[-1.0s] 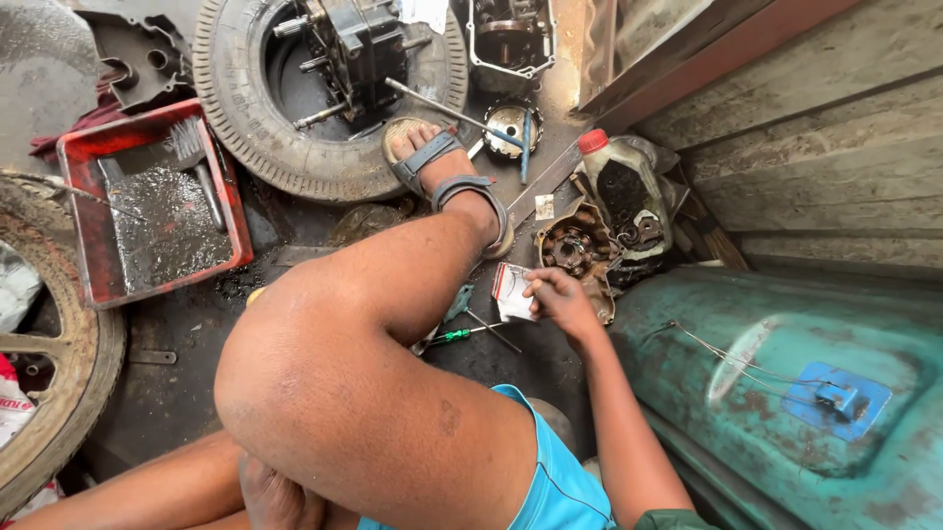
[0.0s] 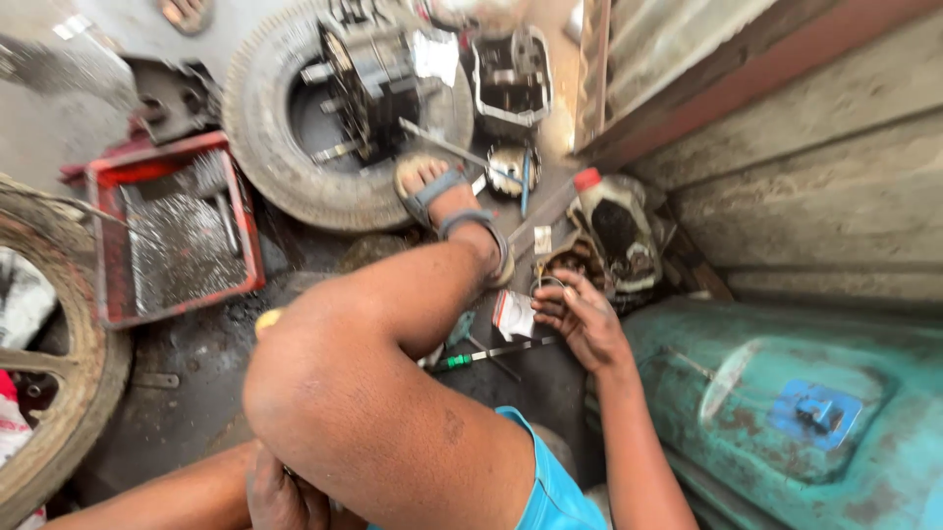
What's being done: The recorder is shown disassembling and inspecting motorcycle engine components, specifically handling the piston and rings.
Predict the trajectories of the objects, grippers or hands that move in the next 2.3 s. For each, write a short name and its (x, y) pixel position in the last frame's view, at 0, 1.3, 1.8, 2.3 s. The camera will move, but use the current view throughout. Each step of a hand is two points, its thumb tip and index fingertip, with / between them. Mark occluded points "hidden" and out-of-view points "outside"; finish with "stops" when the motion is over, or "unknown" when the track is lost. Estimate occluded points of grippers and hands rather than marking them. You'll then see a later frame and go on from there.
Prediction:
thin metal piston ring: (551, 291) outside (225, 506) (214, 335)
left hand: (272, 424)/(308, 397) outside outside outside
right hand: (569, 290)/(555, 274) outside unknown

